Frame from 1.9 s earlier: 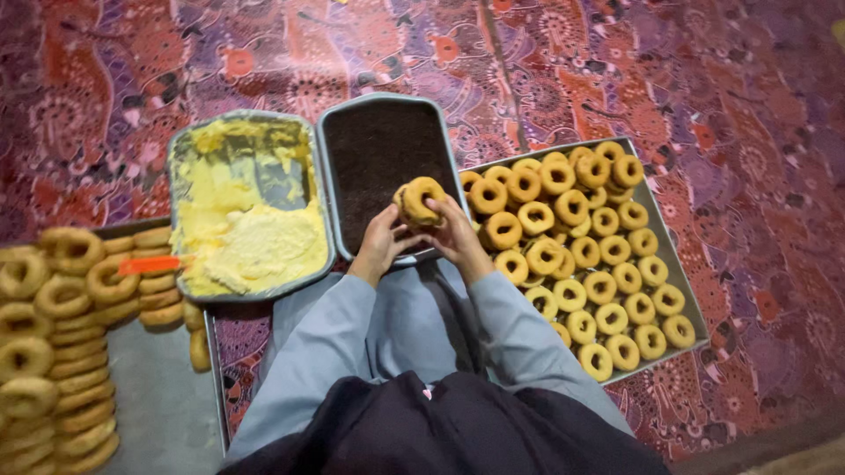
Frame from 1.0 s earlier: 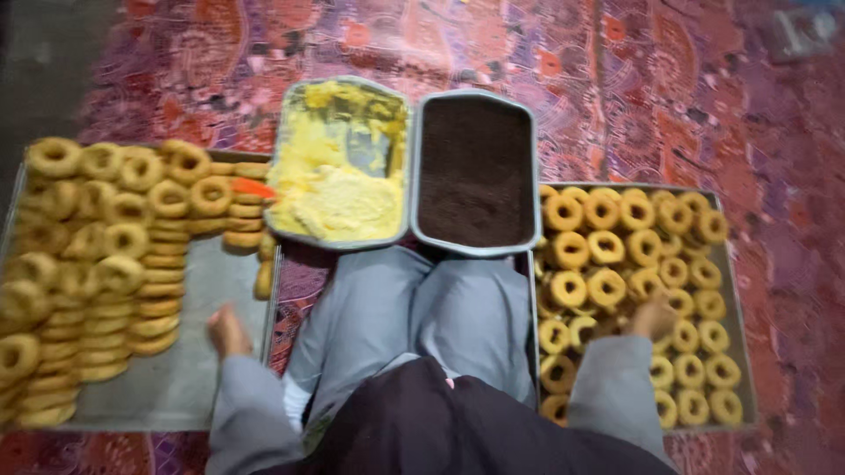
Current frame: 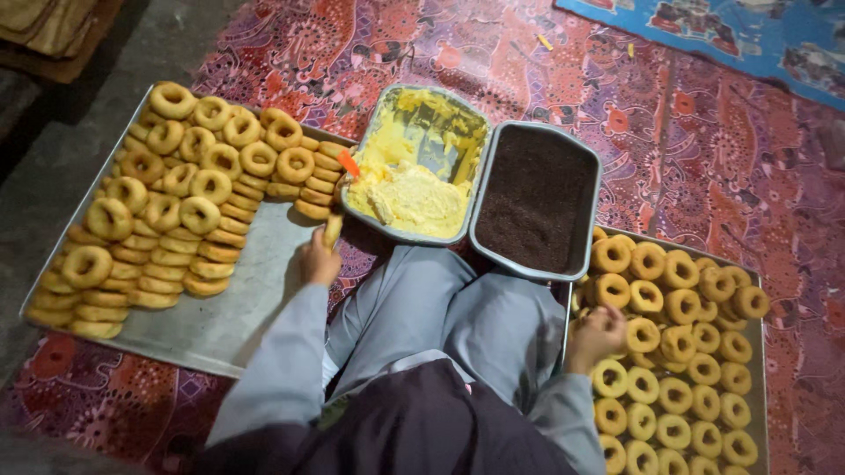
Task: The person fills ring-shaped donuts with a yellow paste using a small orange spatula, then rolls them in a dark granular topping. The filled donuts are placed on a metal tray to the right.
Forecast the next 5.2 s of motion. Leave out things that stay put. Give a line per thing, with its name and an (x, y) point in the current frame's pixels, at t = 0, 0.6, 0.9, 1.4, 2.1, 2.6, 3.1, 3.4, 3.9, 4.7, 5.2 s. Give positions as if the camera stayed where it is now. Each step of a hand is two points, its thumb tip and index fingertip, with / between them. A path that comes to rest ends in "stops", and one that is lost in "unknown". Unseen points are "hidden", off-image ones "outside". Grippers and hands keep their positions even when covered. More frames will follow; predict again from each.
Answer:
golden ring donut: (331, 232) (417, 292) (420, 276) (363, 273) (366, 241) (369, 245) (371, 241) (367, 247) (398, 239) (492, 219) (511, 206)
golden ring donut: (399, 241) (479, 272) (433, 272) (411, 228) (412, 193) (415, 199) (416, 198) (379, 230) (427, 214) (521, 228) (544, 201)
left hand: (339, 247)/(324, 231) (397, 261)/(439, 265) (406, 256)/(436, 247) (366, 267)/(366, 260) (339, 232)/(358, 228) (347, 233)/(362, 231) (352, 240)/(365, 229) (342, 234)/(369, 229) (378, 238)/(397, 225) (492, 223)/(489, 217) (495, 199)/(508, 200)
right hand: (602, 307)/(606, 303) (489, 269)/(488, 254) (447, 267)/(455, 254) (411, 231)/(415, 214) (408, 202)/(404, 186) (409, 211)/(408, 196) (411, 207)/(411, 196) (389, 248)/(384, 229) (421, 231)/(423, 210) (525, 227)/(527, 221) (550, 208)/(555, 196)

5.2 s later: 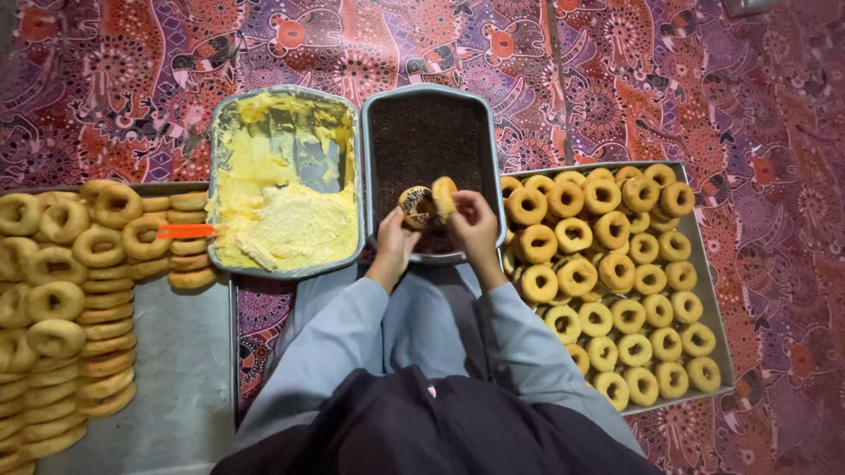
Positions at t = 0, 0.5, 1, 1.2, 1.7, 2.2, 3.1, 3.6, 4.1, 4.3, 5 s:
golden ring donut: (419, 207) (455, 214) (661, 249) (644, 249) hidden hidden hidden hidden hidden hidden hidden
golden ring donut: (445, 199) (469, 205) (669, 241) (650, 242) (634, 246) stops
golden ring donut: (145, 237) (145, 237) (145, 237) (145, 237) (145, 237) (144, 269) (275, 341) (267, 324) (253, 315) (249, 310) (228, 316)
golden ring donut: (98, 247) (98, 247) (98, 247) (98, 247) (98, 247) (98, 247) (302, 318) (281, 298) (245, 306) (278, 247) (239, 329)
left hand: (398, 207)/(413, 202) (431, 215)/(439, 209) (332, 291)/(348, 286) (264, 337)/(279, 327) (192, 384)/(200, 374) (157, 269)/(135, 271) (283, 328)/(268, 315) (250, 307)/(262, 300) (228, 301)/(256, 283) (224, 305)/(254, 283) (218, 317)/(242, 292)
right hand: (451, 211)/(452, 195) (482, 207)/(479, 190) (677, 237)/(669, 235) (658, 238)/(652, 235) (528, 252)/(535, 240) (346, 316)/(344, 294) (312, 326)/(305, 311) (284, 309)/(285, 289) (262, 319)/(254, 309) (281, 265)/(272, 252) (260, 340)/(242, 326)

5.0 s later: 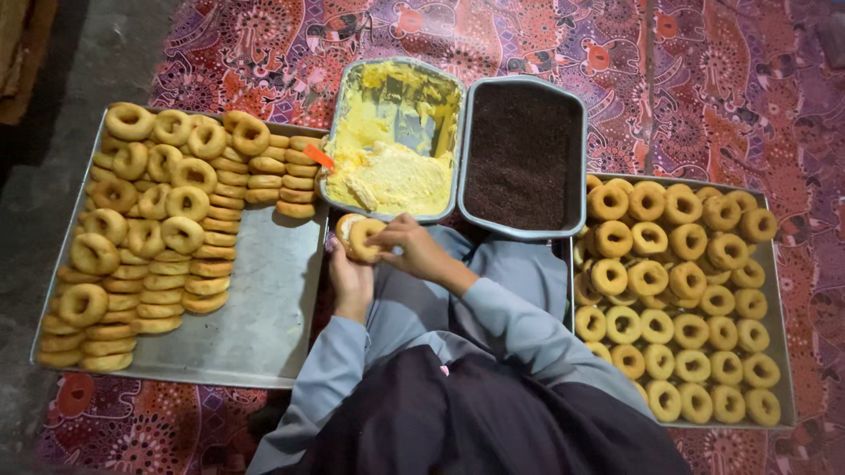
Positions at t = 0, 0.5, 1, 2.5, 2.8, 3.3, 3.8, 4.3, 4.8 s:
golden ring donut: (350, 234) (413, 215) (476, 197) (727, 266) (764, 282) hidden hidden hidden hidden
golden ring donut: (368, 240) (393, 231) (515, 181) (733, 259) (772, 278) (759, 265) stops
golden ring donut: hidden hidden hidden hidden hidden (303, 204) (303, 204) (300, 217) (331, 267)
golden ring donut: hidden hidden hidden hidden hidden (305, 190) (305, 190) (302, 202) (347, 253)
left hand: (333, 239)/(353, 223) (368, 240)/(382, 223) (453, 198)/(466, 191) (436, 228)/(423, 233) (436, 244)/(405, 219) (445, 250)/(433, 245) (434, 285)/(432, 294) (303, 190)/(288, 192) (346, 259)/(318, 259)
right hand: (379, 257)/(369, 240) (408, 243)/(404, 226) (511, 194)/(512, 182) (748, 268)/(736, 258) (792, 276)/(780, 267) (767, 251)/(758, 250) (650, 248)/(677, 240) (549, 255)/(557, 244) (390, 297)/(375, 268)

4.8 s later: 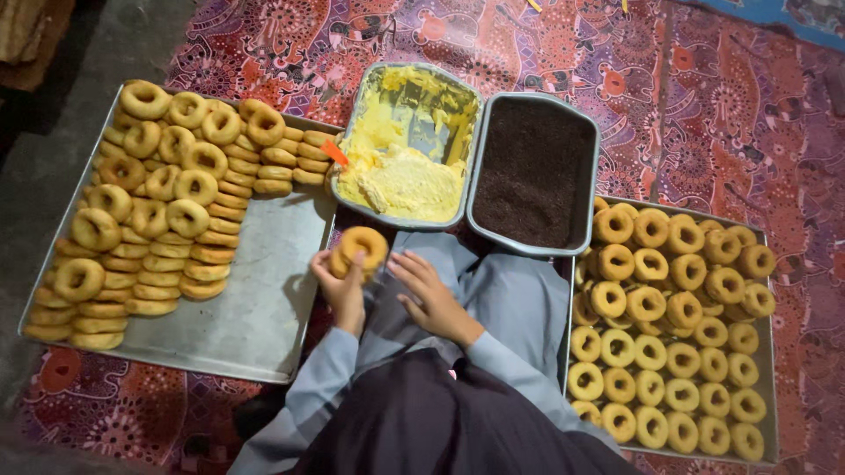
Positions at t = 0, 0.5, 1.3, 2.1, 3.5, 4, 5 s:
golden ring donut: (346, 260) (387, 266) (355, 237) (365, 225) (372, 230) (361, 239) (478, 226)
golden ring donut: (363, 248) (405, 262) (359, 211) (412, 182) (396, 224) (375, 209) (529, 195)
left hand: (359, 254)/(331, 252) (362, 252)/(380, 239) (340, 228)/(362, 218) (341, 226)/(364, 214) (352, 234)/(374, 219) (338, 235)/(363, 220) (456, 221)/(471, 219)
right hand: (403, 296)/(391, 266) (414, 283)/(412, 261) (379, 240)/(366, 224) (406, 195)/(403, 182) (399, 253)/(394, 234) (384, 234)/(378, 217) (520, 205)/(527, 192)

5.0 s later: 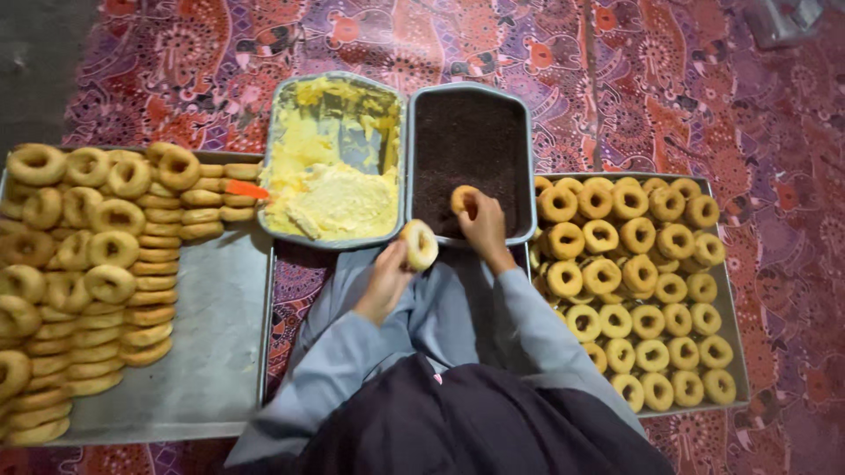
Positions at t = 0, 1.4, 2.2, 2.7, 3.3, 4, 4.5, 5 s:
golden ring donut: (419, 245) (582, 225) hidden hidden hidden hidden hidden hidden
golden ring donut: (465, 202) (587, 217) (673, 274) stops
golden ring donut: hidden hidden hidden hidden (195, 234) (338, 290) (320, 293) (308, 274)
golden ring donut: hidden hidden hidden hidden hidden (378, 274) (332, 237) (308, 254)
left hand: (400, 240)/(415, 234) (459, 198)/(458, 187) (253, 293)/(253, 288) (202, 215)/(176, 218) (186, 224)/(184, 228) (330, 301)/(330, 289) (303, 296)/(315, 281) (284, 271)/(306, 256)
right hand: (462, 209)/(467, 195) (599, 225)/(580, 223) (686, 273)/(694, 278) (629, 282)/(643, 285) (498, 246)/(505, 236) (392, 284)/(391, 259) (330, 252)/(332, 237) (316, 270)/(307, 254)

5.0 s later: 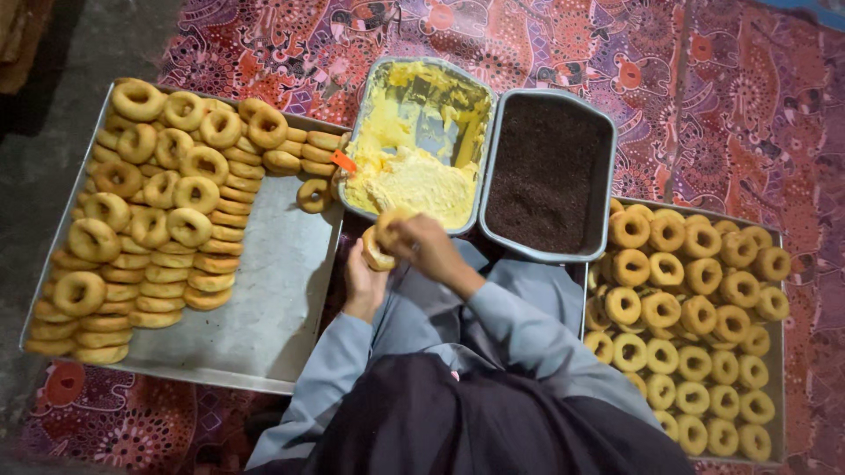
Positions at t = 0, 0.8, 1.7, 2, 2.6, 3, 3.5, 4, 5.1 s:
golden ring donut: (378, 249) (384, 248) (376, 251) (408, 248) (521, 208) (518, 196) (640, 238) (777, 354) hidden
golden ring donut: (395, 231) (391, 234) (433, 207) (425, 241) (563, 209) (560, 183) (661, 233) (799, 349) (786, 335)
left hand: (357, 242)/(379, 232) (366, 246)/(384, 230) (352, 260)/(370, 247) (396, 243)/(411, 232) (527, 207)/(518, 204) (503, 189)/(519, 186) (552, 205)/(544, 177) (454, 227)/(451, 212) (356, 246)/(350, 237)
right hand: (399, 248)/(395, 231) (394, 248)/(395, 228) (424, 220)/(423, 206) (440, 256)/(437, 237) (575, 215)/(572, 203) (555, 204)/(561, 190) (665, 244)/(651, 237) (814, 351)/(801, 338) (706, 435)/(691, 421)

